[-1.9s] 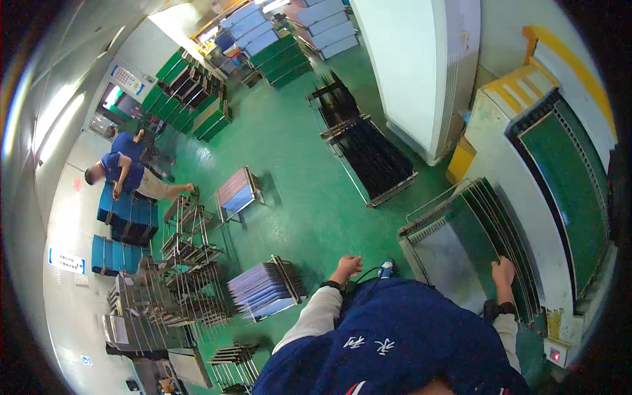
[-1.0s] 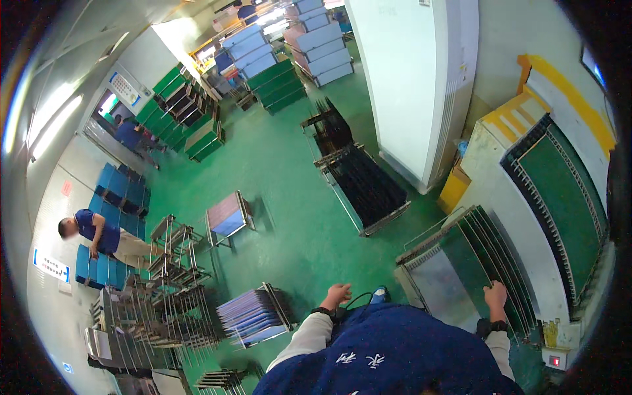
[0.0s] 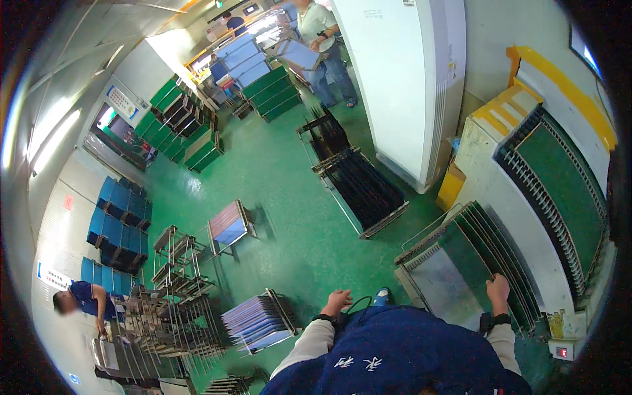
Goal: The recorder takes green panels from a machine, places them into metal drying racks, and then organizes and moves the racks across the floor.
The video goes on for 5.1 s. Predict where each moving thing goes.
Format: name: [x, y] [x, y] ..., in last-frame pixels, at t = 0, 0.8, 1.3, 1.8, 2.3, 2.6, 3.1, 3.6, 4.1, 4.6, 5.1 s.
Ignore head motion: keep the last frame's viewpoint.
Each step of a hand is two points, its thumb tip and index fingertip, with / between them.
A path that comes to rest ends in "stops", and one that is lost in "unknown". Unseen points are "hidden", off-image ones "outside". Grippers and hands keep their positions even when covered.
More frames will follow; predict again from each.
green circuit board panel: [469, 265] [469, 265] [469, 265] [469, 265] [469, 265] [469, 265] [469, 265] [469, 265] [469, 265] [477, 270] [549, 233]
left hand: [348, 290]/[349, 293] [351, 292]/[350, 295] [352, 292]/[352, 295] [354, 293]/[354, 296] [351, 294]/[352, 297] [354, 294]/[354, 298] [354, 294]/[354, 297] [354, 294]/[355, 298] [354, 294]/[355, 297] [358, 295]/[358, 298] [367, 287]/[366, 289]
right hand: [488, 283]/[496, 277] [489, 283]/[496, 278] [490, 283]/[497, 277] [491, 280]/[499, 275] [491, 278]/[498, 272] [495, 277]/[500, 272] [494, 276]/[500, 271] [494, 276]/[500, 271] [493, 277]/[500, 270] [506, 278]/[512, 271] [557, 285]/[559, 281]

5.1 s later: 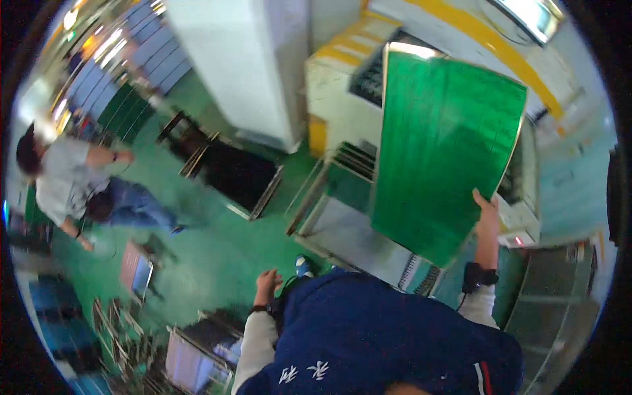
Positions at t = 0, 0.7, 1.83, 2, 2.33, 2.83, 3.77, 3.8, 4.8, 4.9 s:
green circuit board panel: [444, 148] [456, 128] [474, 114] [478, 113] [464, 101] stops
left hand: [275, 270]/[276, 271] [270, 280]/[269, 282] [264, 278]/[266, 279] [267, 280]/[267, 278] [267, 286]/[264, 279] [265, 277]/[267, 279] [262, 283]/[263, 283] stops
right hand: [476, 192]/[478, 187] [454, 171]/[451, 171] [450, 157]/[440, 159] [451, 157]/[440, 159] [435, 172]/[427, 176] [403, 211]/[407, 208] stops

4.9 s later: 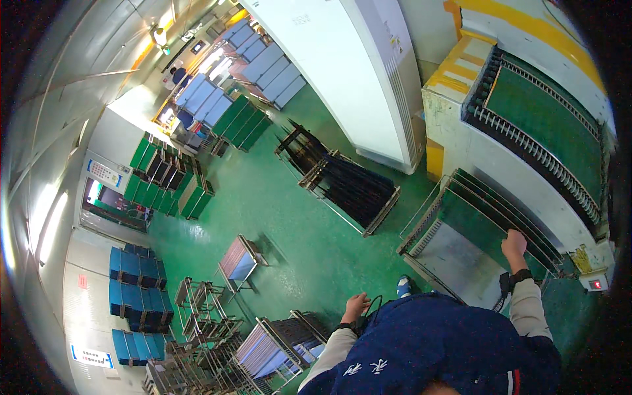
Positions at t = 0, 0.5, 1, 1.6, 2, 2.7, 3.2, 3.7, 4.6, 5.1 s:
green circuit board panel: [478, 226] [478, 226] [478, 226] [478, 226] [478, 226] [478, 226] [478, 226] [477, 226] [558, 164] [540, 156]
left hand: [364, 292]/[366, 295] [366, 292]/[367, 294] [367, 292]/[367, 295] [367, 293]/[367, 295] [368, 299]/[368, 294] [366, 304]/[368, 296] [368, 302]/[370, 296] [369, 299]/[371, 296] [377, 293]/[378, 290] [370, 294]/[371, 295]
right hand: [507, 241]/[510, 238] [508, 240]/[510, 236] [508, 240]/[510, 237] [508, 241]/[510, 237] [508, 240]/[509, 236] [506, 240]/[510, 237] [506, 240]/[510, 237] [503, 246]/[508, 241] [571, 221]/[571, 217] [551, 197]/[549, 199]

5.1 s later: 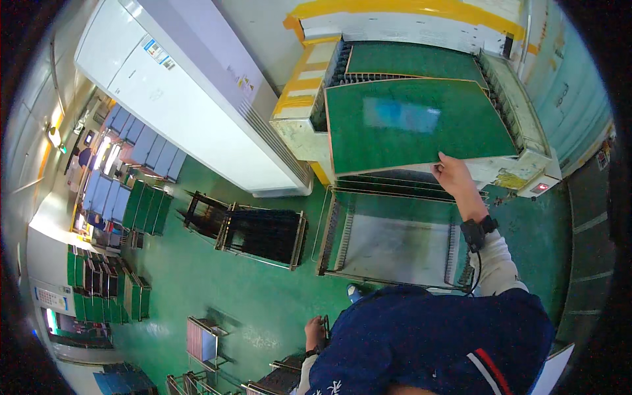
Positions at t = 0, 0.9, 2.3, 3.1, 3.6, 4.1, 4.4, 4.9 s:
green circuit board panel: [413, 123] [418, 113] [403, 102] stops
right hand: [442, 153]/[442, 156] [430, 144]/[426, 153] [432, 148]/[425, 156] [416, 202]/[417, 197] [418, 211]/[415, 200] [417, 212]/[417, 202] [420, 210]/[422, 204] [421, 209]/[426, 203]

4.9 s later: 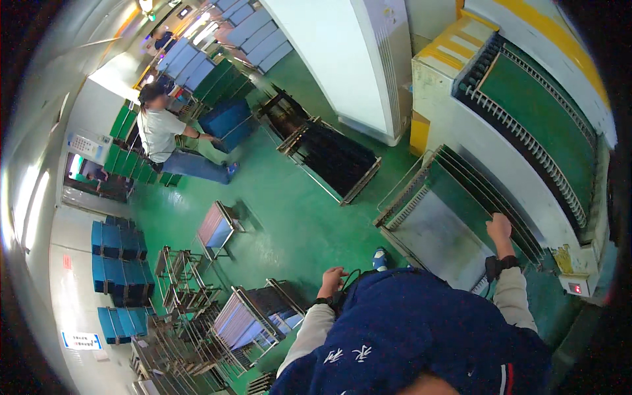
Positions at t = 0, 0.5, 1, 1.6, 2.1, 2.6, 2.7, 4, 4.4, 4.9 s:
green circuit board panel: [466, 203] [466, 203] [466, 203] [466, 203] [466, 203] [466, 203] [466, 203] [541, 161] [520, 163] [539, 163]
right hand: [488, 224]/[494, 222] [489, 223]/[495, 218] [489, 223]/[496, 215] [489, 223]/[495, 215] [489, 224]/[496, 216] [489, 223]/[496, 216] [489, 222]/[496, 214] [553, 217]/[554, 209] [541, 212]/[542, 201] [548, 205]/[545, 204]

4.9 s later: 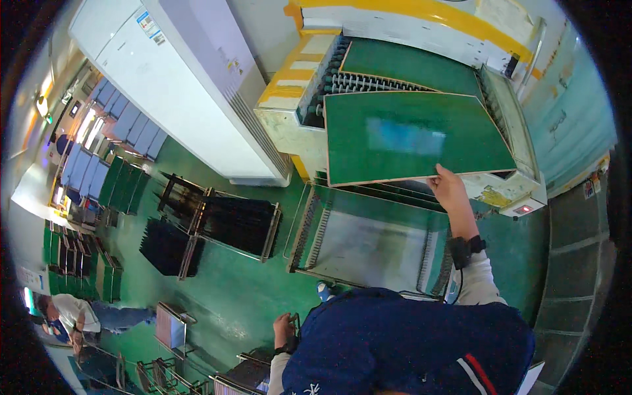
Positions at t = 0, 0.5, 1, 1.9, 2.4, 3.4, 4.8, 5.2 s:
green circuit board panel: [413, 136] [398, 126] [405, 118] [401, 121] [396, 110] stops
left hand: [289, 315]/[290, 313] [291, 327]/[289, 320] [289, 321]/[291, 318] [293, 321]/[293, 320] [295, 316]/[296, 314] [294, 317]/[295, 316] [286, 323]/[290, 321] [287, 322]/[289, 319]
right hand: [442, 167]/[439, 168] [411, 162]/[406, 169] [414, 153]/[410, 158] [412, 144]/[402, 154] [393, 198]/[392, 193] [397, 197]/[401, 187] [397, 206]/[402, 195] [397, 205]/[402, 196]

